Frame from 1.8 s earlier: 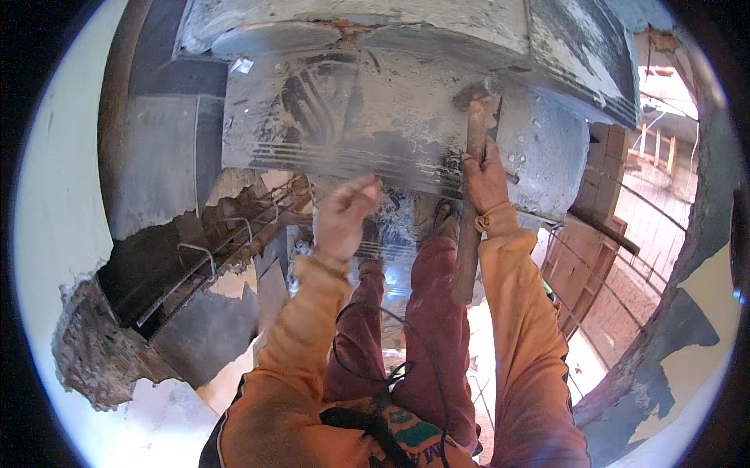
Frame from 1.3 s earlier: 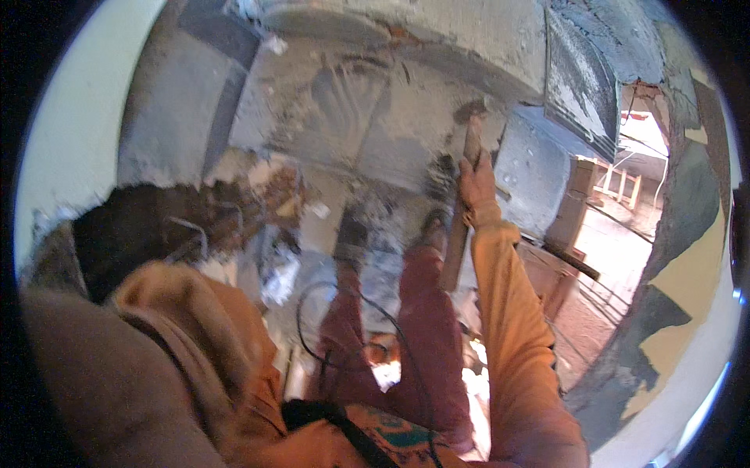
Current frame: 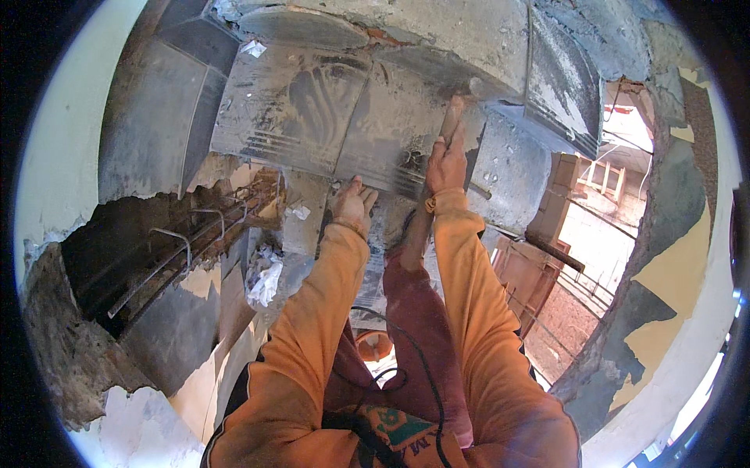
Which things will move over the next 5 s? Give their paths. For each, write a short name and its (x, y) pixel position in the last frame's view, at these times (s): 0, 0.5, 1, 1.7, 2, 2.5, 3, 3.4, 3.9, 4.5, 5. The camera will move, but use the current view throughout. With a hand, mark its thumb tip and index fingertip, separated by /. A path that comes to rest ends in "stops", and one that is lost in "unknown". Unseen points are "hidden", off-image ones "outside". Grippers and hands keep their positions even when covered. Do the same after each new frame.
wooden-handled hammer: (442, 158) (412, 149) (411, 125) (422, 110) (427, 109) (451, 127) (477, 138) (485, 146) (450, 130) (409, 105) (421, 106)
right hand: (438, 138)/(463, 118) (410, 132)/(429, 107) (405, 126)/(423, 94) (417, 115)/(418, 84) (420, 120)/(420, 88) (448, 135)/(450, 105) (474, 149)/(478, 122) (482, 156)/(491, 131) (446, 140)/(454, 110) (406, 115)/(407, 83) (422, 121)/(416, 90)

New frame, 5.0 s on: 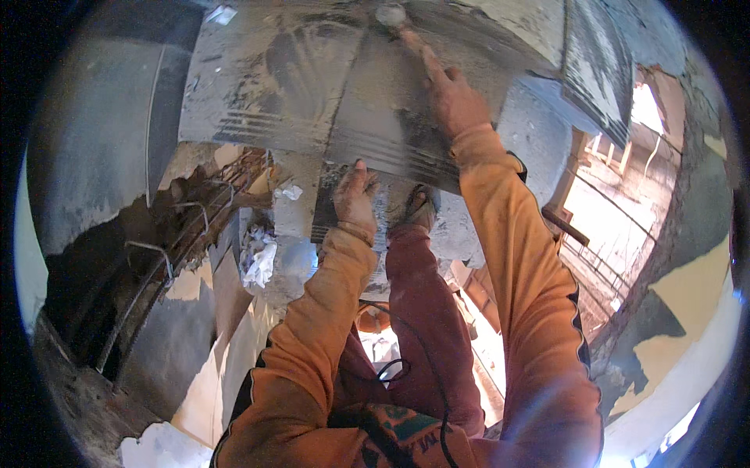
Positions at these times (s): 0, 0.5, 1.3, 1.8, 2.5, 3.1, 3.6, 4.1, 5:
wooden-handled hammer: (435, 74) (478, 99) (514, 116) (451, 75) (422, 65) (490, 104) (518, 121) (446, 73) (415, 69)
right hand: (435, 91)/(429, 54) (472, 114)/(476, 80) (508, 132)/(515, 102) (450, 98)/(448, 58) (427, 85)/(407, 51) (487, 123)/(485, 87) (511, 138)/(518, 108) (447, 94)/(439, 56) (431, 88)/(406, 58)

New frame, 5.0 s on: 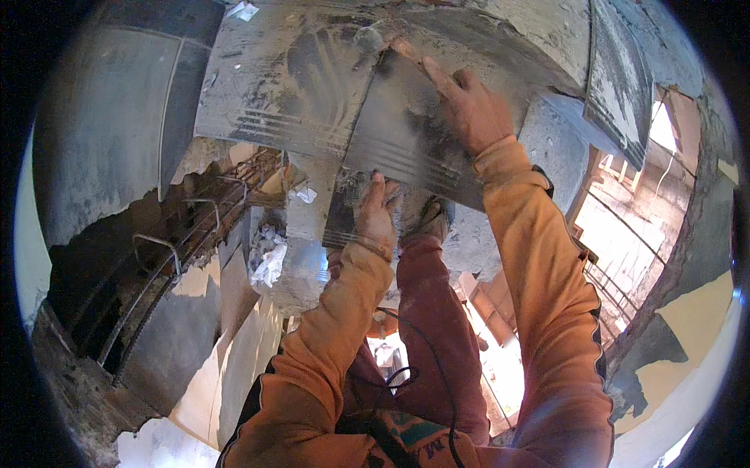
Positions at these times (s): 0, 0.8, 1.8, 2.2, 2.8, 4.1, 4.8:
wooden-handled hammer: (437, 74) (537, 130) (439, 65) (454, 79) (517, 121) (520, 198) (547, 191)
large grooved gray tile piece: (422, 126) (422, 126) (422, 126) (422, 126) (431, 135) (566, 68) hidden
left hand: (376, 174)/(386, 173) (369, 174)/(375, 172) (376, 172)/(387, 174) (371, 172)/(383, 172) (370, 177)/(378, 180) (558, 82)/(546, 61) (623, 100)/(608, 93)
right hand: (452, 95)/(428, 63) (528, 147)/(535, 116) (447, 90)/(437, 51) (459, 100)/(446, 62) (508, 141)/(515, 108) (514, 197)/(528, 189) (506, 182)/(524, 163)

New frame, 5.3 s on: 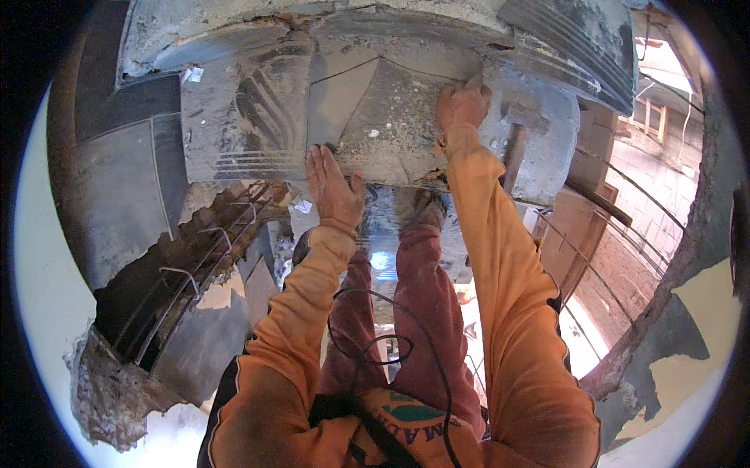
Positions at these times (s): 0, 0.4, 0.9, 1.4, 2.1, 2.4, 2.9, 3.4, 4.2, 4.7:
wooden-handled hammer: (514, 160) (514, 160) (514, 160) (514, 160) (512, 187) (504, 181) (509, 202) (528, 232) (535, 229) (545, 231)
metal chisel: (423, 138) (423, 138) (423, 138) (423, 138) (423, 138) (423, 138) (450, 149) (450, 143) (484, 103) (489, 98)
triangular gray tile shard: (335, 103) (336, 102) (336, 106) (361, 113) (467, 61) hidden hidden hidden hidden hidden
left hand: (354, 173)/(322, 145) (346, 164)/(318, 137) (339, 150)/(312, 131) (359, 150)/(344, 143) (446, 89)/(438, 71) outside (456, 176)/(471, 160) (487, 151)/(484, 141) (506, 139)/(523, 138) (519, 127)/(536, 118)
right hand: (446, 86)/(476, 78) (466, 80)/(483, 85) (383, 106)/(396, 95) (373, 129)/(383, 118) (490, 211)/(506, 201) (486, 205)/(507, 199) (503, 189)/(495, 184) (513, 234)/(514, 228) (517, 241)/(519, 233) (530, 237)/(528, 229)

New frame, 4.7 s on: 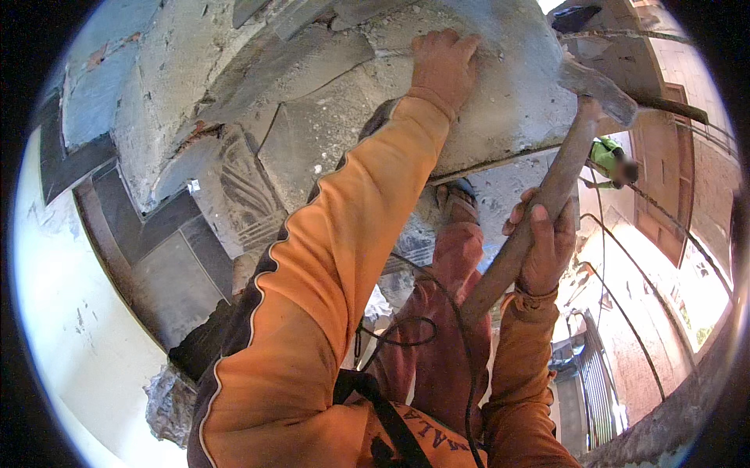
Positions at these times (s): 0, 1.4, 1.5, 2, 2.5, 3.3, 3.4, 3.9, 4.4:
wooden-handled hammer: (553, 187) (507, 171) (515, 171) (495, 158) (509, 177) (491, 120) stops
metal chisel: (436, 53) (432, 52) (422, 49) (410, 51) (476, 157) (362, 124) (363, 120) (360, 116) (400, 145)
narrow gray tile fragment: (332, 63) (332, 63) (332, 63) (332, 63) (332, 63) (332, 63) (335, 62) (350, 65) (338, 103)
left hand: (473, 62)/(482, 38) (456, 64)/(465, 43) (453, 60)/(461, 38) (430, 62)/(440, 43) (487, 156)/(505, 144) (321, 88)/(329, 89) (313, 82)/(325, 82) (324, 85)/(334, 86) (311, 133)/(319, 147)
right hand: (538, 204)/(539, 191) (501, 175)/(499, 171) (507, 184)/(506, 177) (482, 172)/(482, 164) (508, 176)/(502, 171) (375, 143)/(397, 121) (367, 148)/(389, 126) (373, 145)/(390, 129) (413, 142)/(429, 132)

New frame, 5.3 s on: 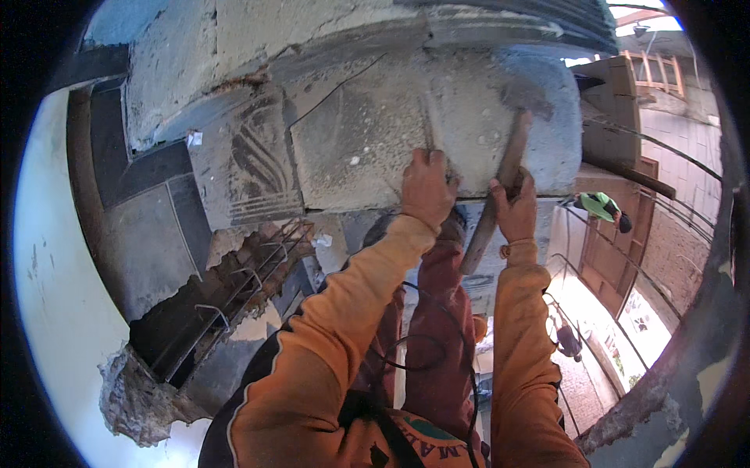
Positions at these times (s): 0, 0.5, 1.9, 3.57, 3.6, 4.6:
wooden-handled hammer: (504, 181) (508, 167) (424, 212) (406, 211) (409, 211) (442, 209)
metal chisel: (429, 138) (415, 135) (390, 95) (380, 93) (379, 91) (385, 94)
left hand: (446, 176)/(437, 155) (422, 172)/(410, 145) (398, 95)/(404, 95) (387, 90)/(393, 90) (387, 90)/(393, 89) (390, 96)/(393, 91)
right hand: (499, 183)/(520, 173) (452, 184)/(467, 165) (420, 200)/(425, 198) (411, 192)/(418, 190) (414, 195)/(420, 192) (427, 195)/(429, 193)

